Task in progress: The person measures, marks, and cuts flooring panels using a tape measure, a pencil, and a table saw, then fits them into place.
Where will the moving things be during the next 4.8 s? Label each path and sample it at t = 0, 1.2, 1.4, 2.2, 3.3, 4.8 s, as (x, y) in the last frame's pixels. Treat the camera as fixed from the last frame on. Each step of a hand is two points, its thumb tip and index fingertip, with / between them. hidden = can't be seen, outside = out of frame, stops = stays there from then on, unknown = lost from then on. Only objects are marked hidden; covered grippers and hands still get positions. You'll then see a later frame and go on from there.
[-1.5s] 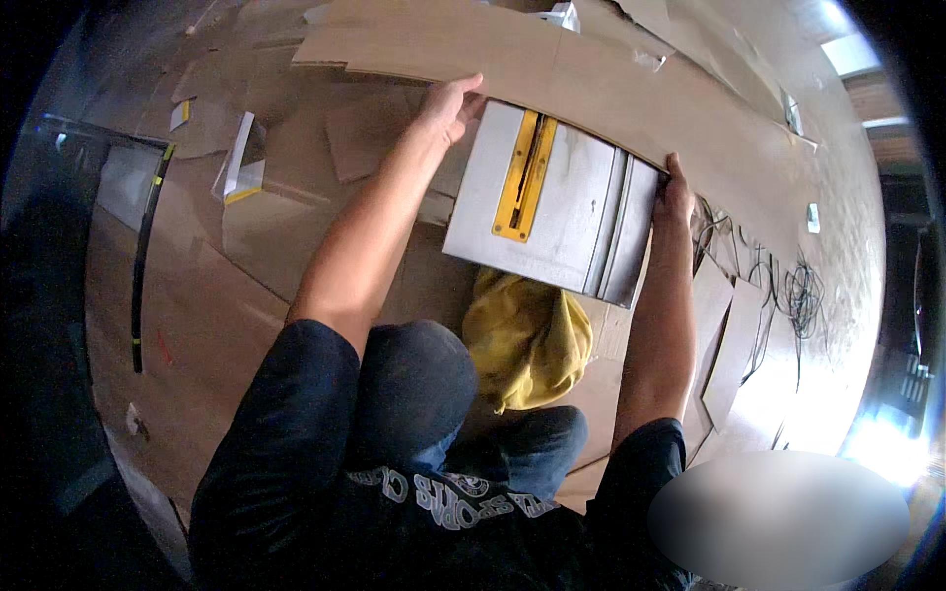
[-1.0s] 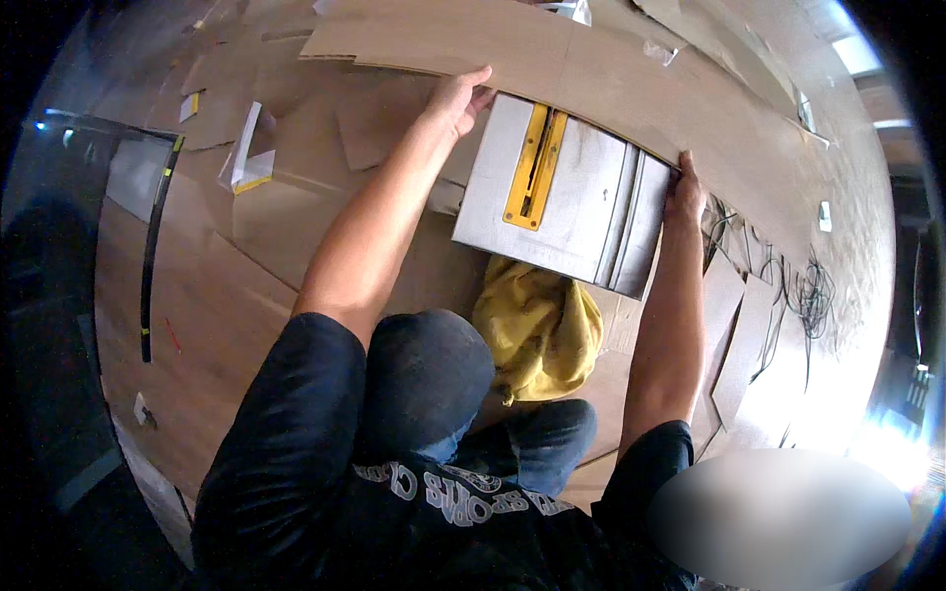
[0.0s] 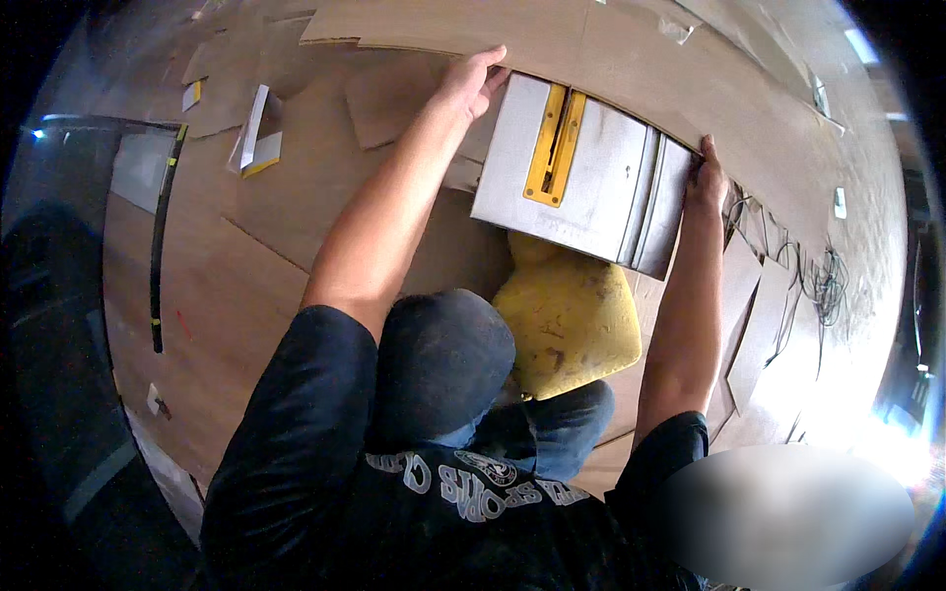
long wood-look flooring panel: (687, 92) (692, 102) (692, 109) (692, 125) (698, 153) (691, 187)
left hand: (503, 45)/(496, 43) (498, 62)/(489, 55) (497, 63)/(488, 58) (492, 83)/(487, 77) (479, 109)/(471, 103) (473, 146)/(468, 140)
right hand: (706, 136)/(698, 137) (704, 147)/(697, 149) (701, 150)/(698, 151) (704, 170)/(692, 172) (692, 190)/(682, 191) (689, 224)/(680, 224)

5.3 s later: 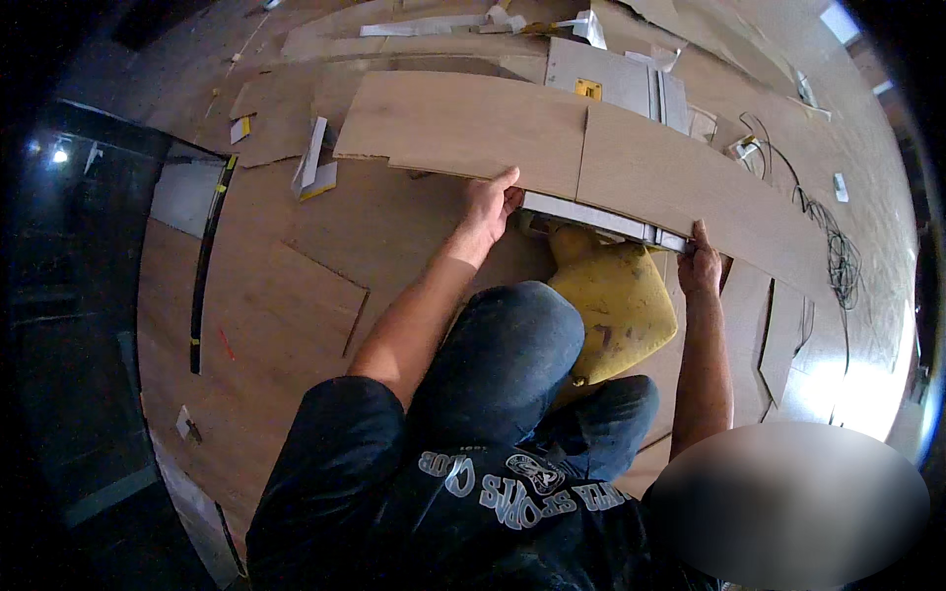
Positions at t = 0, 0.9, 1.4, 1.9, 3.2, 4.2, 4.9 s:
long wood-look flooring panel: (695, 183) (693, 185) (693, 193) (700, 206) (707, 177) (707, 183) (705, 213)
short notched flooring offcut: (461, 127) (462, 134) (463, 146) (461, 155) (429, 184) stops
left hand: (515, 170)/(510, 167) (512, 178)/(509, 176) (510, 186)/(506, 180) (509, 203)/(506, 199) (683, 149)/(662, 109) (688, 141)/(664, 103) (691, 176)/(668, 131)
right hand: (698, 221)/(695, 232) (697, 229)/(695, 242) (698, 237)/(697, 251) (703, 250)/(701, 266) (730, 221)/(719, 215) (763, 231)/(754, 226) (762, 263)/(754, 257)

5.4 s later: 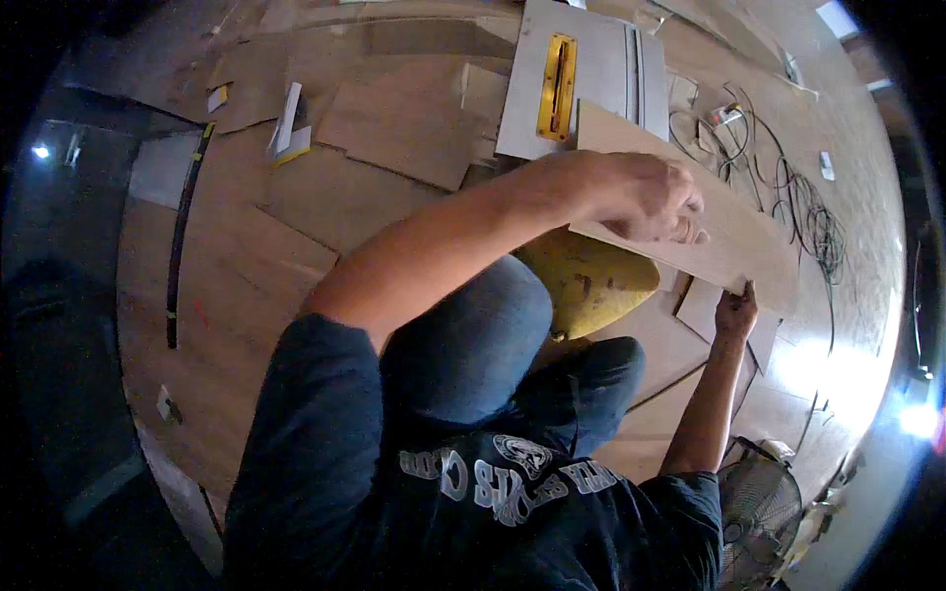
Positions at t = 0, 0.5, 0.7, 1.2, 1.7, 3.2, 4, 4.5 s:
long wood-look flooring panel: (695, 214) (584, 38) (429, 55) (371, 65) (422, 45) (430, 46) (427, 57) (426, 72)
left hand: (696, 246)/(686, 213) (471, 57)/(512, 51) (262, 115)/(283, 94) (251, 120)/(264, 113) (330, 73)/(337, 72) (323, 75)/(328, 73) (316, 85)/(324, 86) (314, 99)/(324, 100)
right hand: (751, 281)/(745, 271) (589, 148)/(600, 130) (462, 223)/(441, 186) (445, 93)/(442, 61) (499, 60)/(504, 41) (502, 67)/(506, 48) (496, 80)/(502, 60) (498, 99)/(500, 73)

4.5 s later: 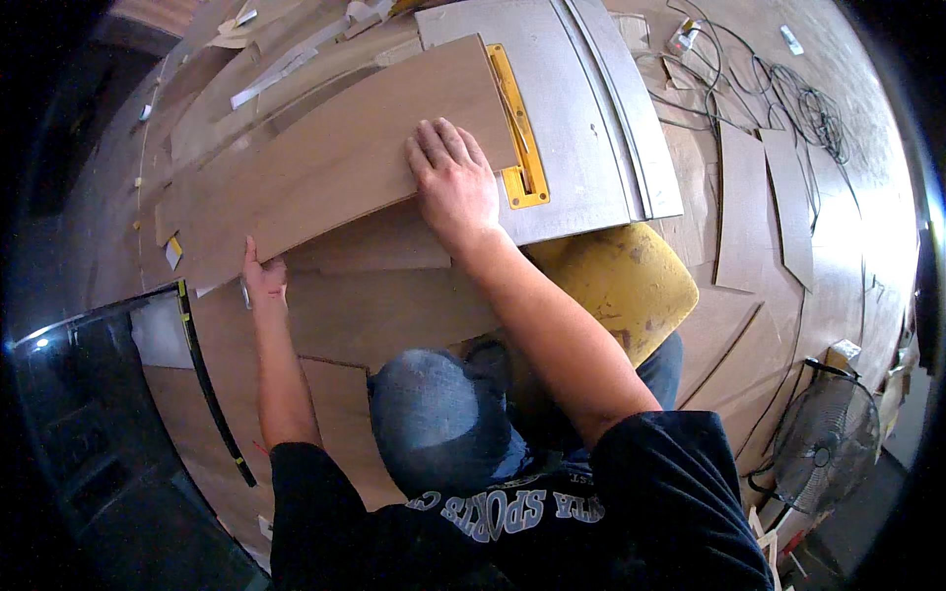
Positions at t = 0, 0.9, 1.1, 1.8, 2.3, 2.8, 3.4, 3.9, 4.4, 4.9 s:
long wood-look flooring panel: (337, 163) (318, 123) (316, 121) (315, 119) (326, 129) (328, 147) (332, 169) (335, 196) (369, 251) (356, 283)
left hand: (247, 239)/(257, 231) (242, 205)/(251, 198) (238, 203)/(248, 197) (232, 205)/(241, 198) (237, 210)/(245, 201) (238, 222)/(246, 213) (242, 245)/(250, 237) (243, 275)/(254, 262) (261, 320)/(269, 305) (251, 365)/(257, 340)
right hand: (428, 173)/(414, 140) (406, 121)/(400, 92) (404, 120)/(399, 92) (404, 122)/(399, 94) (410, 132)/(405, 102) (417, 152)/(409, 120) (424, 189)/(416, 154) (433, 240)/(421, 199) (537, 246)/(523, 198) outside

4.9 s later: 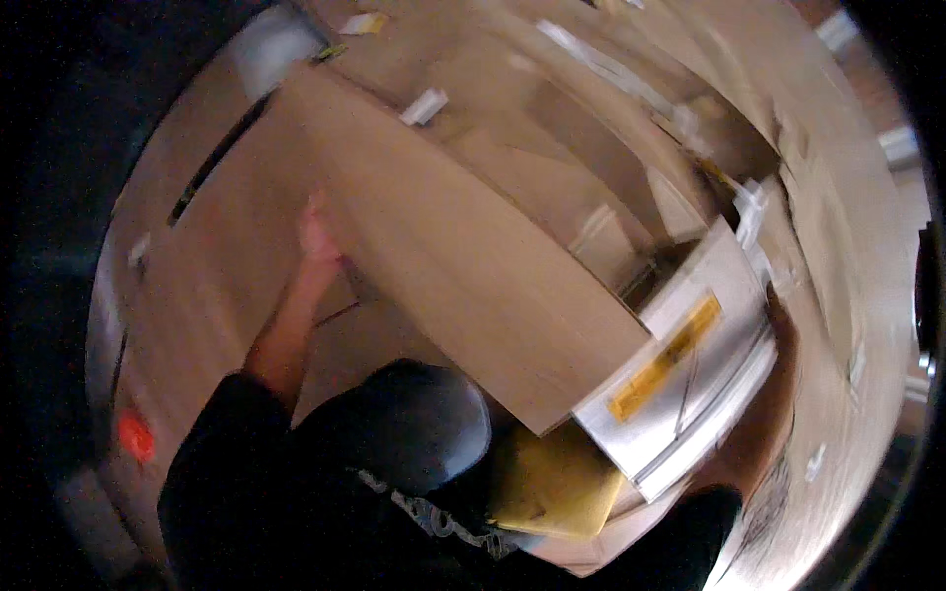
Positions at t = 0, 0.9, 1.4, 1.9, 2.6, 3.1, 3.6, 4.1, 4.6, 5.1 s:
long wood-look flooring panel: (451, 259) (344, 123) (214, 90) (383, 310) (290, 135) (297, 69) (302, 57) (302, 61) (298, 56) (306, 62)
left hand: (318, 192)/(344, 183) (197, 108)/(276, 52) (107, 313)/(149, 301) (204, 311)/(206, 315) (195, 179)/(200, 178) (242, 99)/(237, 93) stops

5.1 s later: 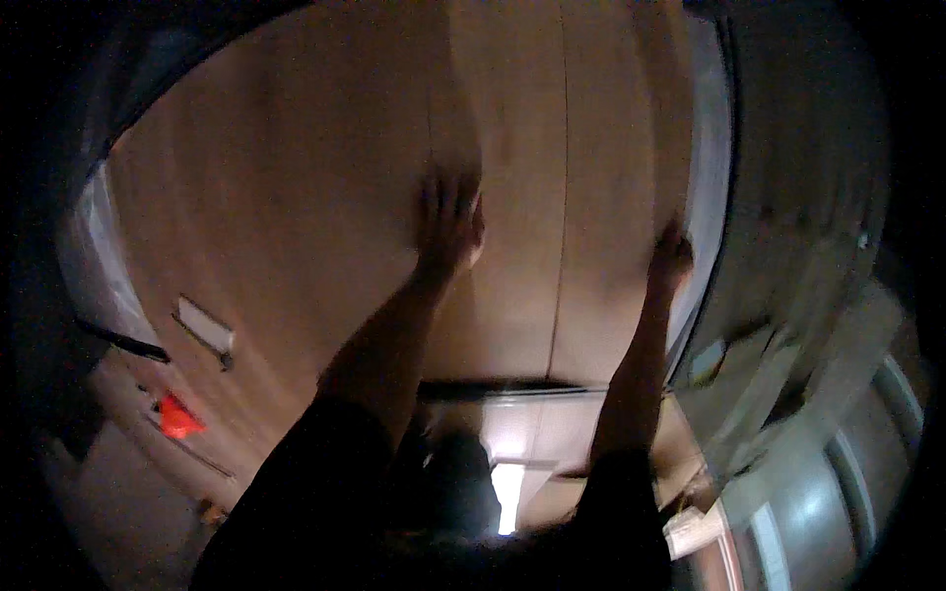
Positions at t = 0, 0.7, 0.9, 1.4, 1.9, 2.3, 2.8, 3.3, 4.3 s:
long wood-look flooring panel: (624, 185) (605, 296) (597, 306) (586, 305) (585, 298) (590, 286) (615, 168) (618, 191) (583, 158)
left hand: (477, 206)/(474, 170) (462, 189)/(461, 158) (470, 190)/(467, 158) (466, 182)/(464, 154) (459, 184)/(470, 157) (475, 181)/(478, 148) (476, 199)/(469, 163) (485, 202)/(482, 166) (461, 143)/(459, 110)
right hand: (670, 223)/(673, 231) (647, 222)/(673, 205) (647, 223)/(674, 209) (648, 220)/(673, 209) (650, 218)/(671, 210) (654, 205)/(679, 197) (640, 224)/(669, 211) (580, 235)/(622, 225) (489, 256)/(514, 229)

